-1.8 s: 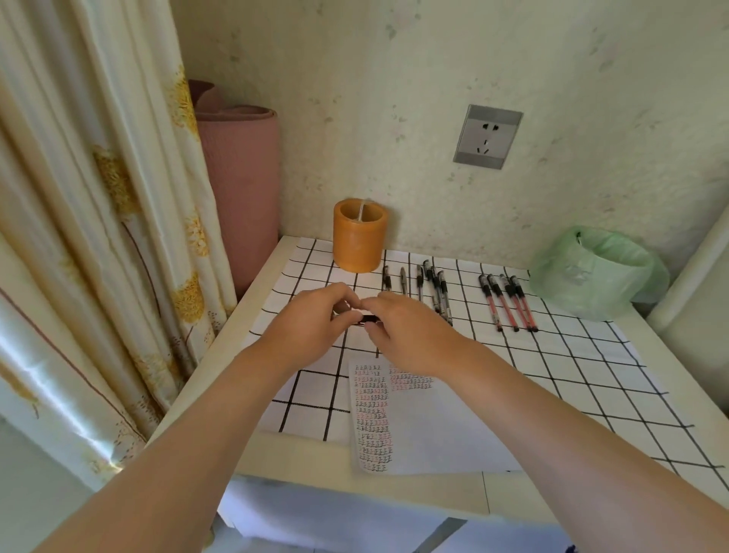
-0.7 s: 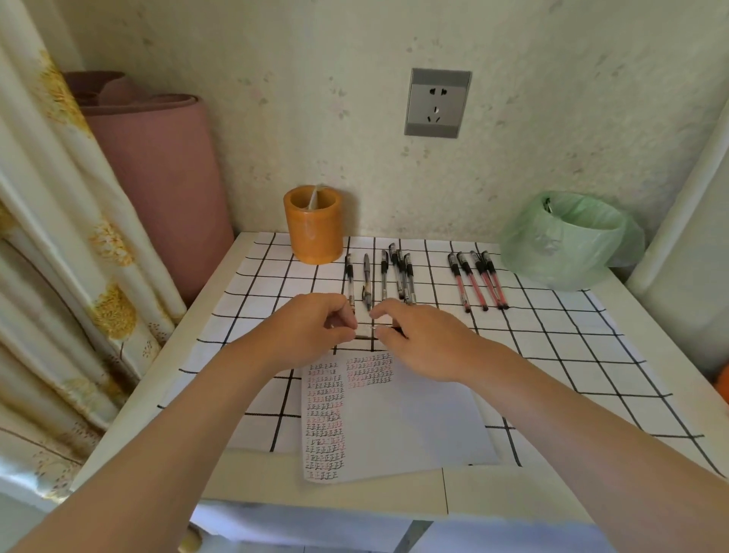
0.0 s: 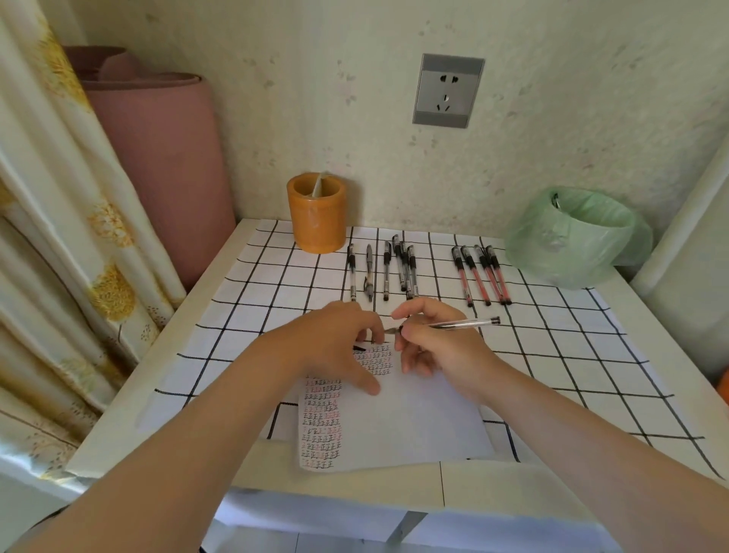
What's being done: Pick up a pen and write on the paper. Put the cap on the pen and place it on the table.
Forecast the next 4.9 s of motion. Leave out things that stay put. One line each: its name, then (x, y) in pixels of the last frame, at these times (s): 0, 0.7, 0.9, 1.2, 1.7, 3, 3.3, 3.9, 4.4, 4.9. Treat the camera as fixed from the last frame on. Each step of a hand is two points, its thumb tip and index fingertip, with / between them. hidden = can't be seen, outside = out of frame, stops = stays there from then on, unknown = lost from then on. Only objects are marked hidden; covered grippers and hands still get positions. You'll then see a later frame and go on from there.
black gel pen with clear barrel: (444, 325) (428, 350) (425, 351) (425, 353) (428, 355) (438, 330) (413, 322) (396, 319) (383, 325) (408, 330)
clear pen cap with black clip: (358, 348) hidden hidden hidden hidden (337, 349) (330, 346) (350, 324) (363, 331) (380, 278)
left hand: (382, 392)/(386, 341) (372, 385)/(381, 354) (371, 385)/(384, 352) (371, 385)/(384, 352) (372, 386)/(385, 350) (351, 370)/(363, 327) (328, 355)/(337, 340) (346, 320)/(354, 321) (364, 322)/(362, 338) (404, 330)/(396, 345)
right hand: (403, 332)/(393, 322) (388, 363)/(399, 363) (386, 364)/(397, 365) (388, 367)/(398, 364) (387, 367)/(398, 366) (395, 334)/(397, 333) (401, 313)/(380, 291) (388, 320)/(379, 314) (378, 325)/(384, 331) (371, 342)/(430, 342)

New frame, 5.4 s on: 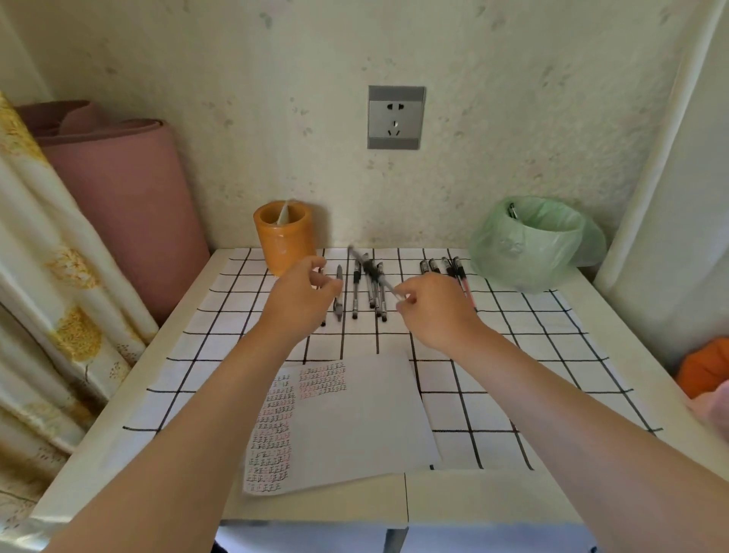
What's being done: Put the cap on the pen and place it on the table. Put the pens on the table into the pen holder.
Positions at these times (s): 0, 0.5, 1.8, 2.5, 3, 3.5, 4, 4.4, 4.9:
clear pen cap with black clip: (355, 254) (385, 267) hidden hidden hidden hidden hidden hidden hidden
bunch of black pens: (376, 293) (376, 293) (377, 273) (290, 248) (271, 276) (277, 271) (289, 159) (271, 187) (273, 212)
left hand: (340, 276)/(329, 257) (337, 319)/(332, 291) (350, 285)/(350, 261) (285, 221)/(271, 181) (259, 248)/(270, 230) (273, 237)/(283, 221) (262, 219)/(258, 197) (281, 229)/(248, 191) (279, 226)/(251, 184)
right hand: (405, 298)/(393, 293) (400, 304)/(405, 309) (396, 302)/(395, 284) (290, 261)/(271, 257) (260, 282)/(251, 274) (272, 278)/(263, 274) (277, 165)/(273, 154) (262, 186)/(262, 186) (263, 203)/(272, 195)

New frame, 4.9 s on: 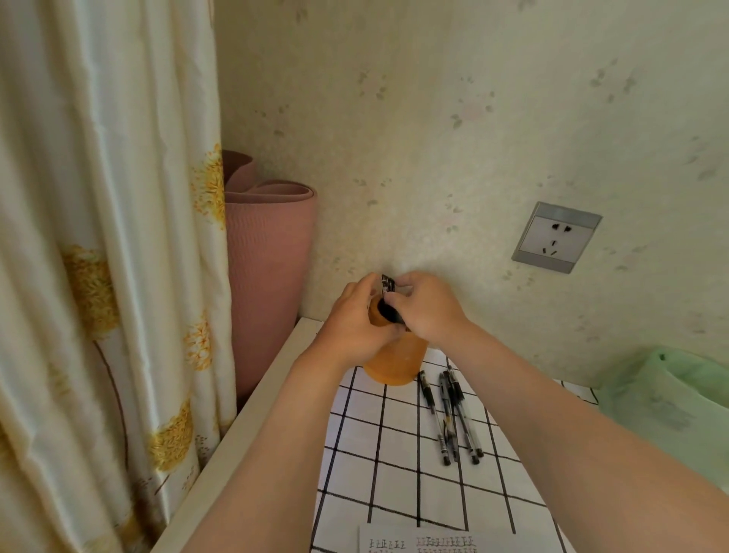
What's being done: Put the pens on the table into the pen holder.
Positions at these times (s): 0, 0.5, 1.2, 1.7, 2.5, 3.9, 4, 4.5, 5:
bunch of black and grey pens: (450, 417) (450, 417) (457, 414) (444, 423) (467, 386) (445, 273) (438, 277) (427, 293) (423, 293)
left hand: (404, 325)/(379, 269) (385, 302)/(382, 283) (442, 417)/(455, 369) (441, 427)/(437, 414) (477, 364)/(480, 332) (423, 336)/(393, 302) (417, 339)/(393, 304) (425, 339)/(407, 304) (424, 339)/(404, 297)
right hand: (386, 291)/(392, 282) (444, 328)/(438, 321) (484, 437)/(467, 400) (463, 428)/(449, 411) (457, 393)/(449, 381) (435, 274)/(432, 266) (426, 281)/(425, 270) (415, 307)/(424, 315) (412, 308)/(423, 319)

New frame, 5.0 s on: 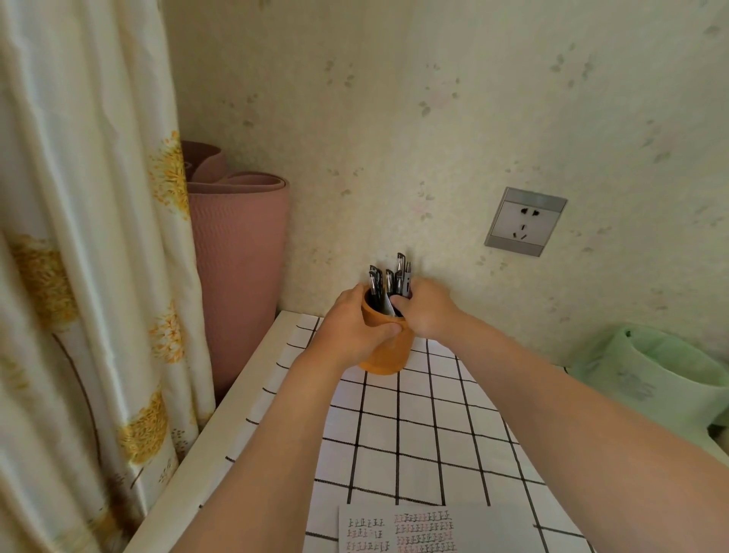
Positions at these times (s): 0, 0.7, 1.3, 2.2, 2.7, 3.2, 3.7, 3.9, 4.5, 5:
bunch of black and grey pens: (400, 282) (405, 254) (373, 282) (377, 280) (376, 285) (374, 273) (381, 287) stops
bunch of red pens with black grips: (570, 411) (570, 411) (570, 411) (570, 411) (570, 411) (570, 411) (570, 411) (570, 413) (527, 412) (494, 402)
left hand: (400, 325)/(380, 286) (395, 323)/(376, 289) (370, 307)/(380, 268) (362, 275)/(369, 244) (365, 280)/(367, 250) (380, 268)/(384, 238) (506, 374)/(512, 359) (511, 398)/(513, 369) (495, 414)/(490, 398) (473, 396)/(470, 390)
right hand: (390, 296)/(400, 306) (404, 243)/(397, 253) (369, 286)/(380, 261) (361, 297)/(381, 278) (364, 303)/(369, 267) (403, 289)/(400, 265) (533, 393)/(542, 388) (526, 405)/(552, 396) (519, 417)/(513, 404) (501, 409)/(485, 400)

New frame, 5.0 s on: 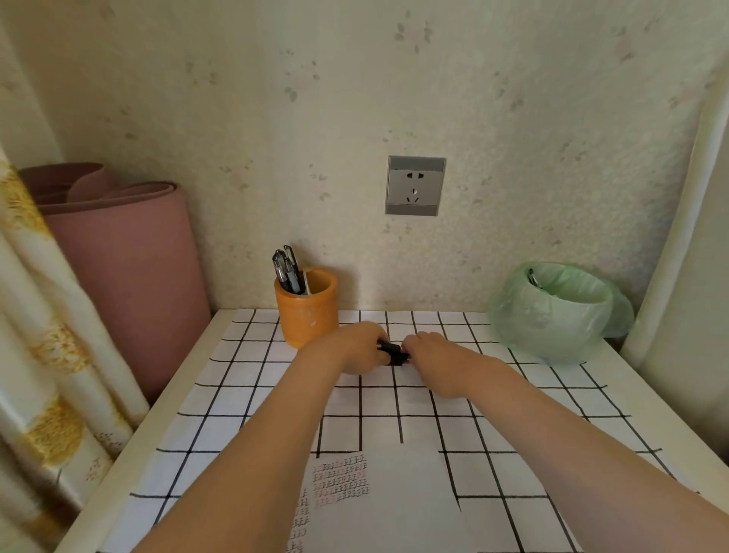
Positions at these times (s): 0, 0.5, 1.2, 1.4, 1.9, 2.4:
bunch of red pens with black grips: (395, 353) (338, 284) (322, 242) (317, 249) (320, 269) (319, 269)
left hand: (389, 353)/(390, 348) (336, 260)/(340, 231) (313, 312)/(290, 274) (310, 314)/(293, 275) (321, 311)/(300, 270) (318, 307)/(298, 275)
right hand: (419, 360)/(407, 355) (342, 294)/(332, 293) (320, 253)/(320, 245) (319, 257)/(320, 239) (312, 274)/(332, 246) (327, 278)/(328, 268)

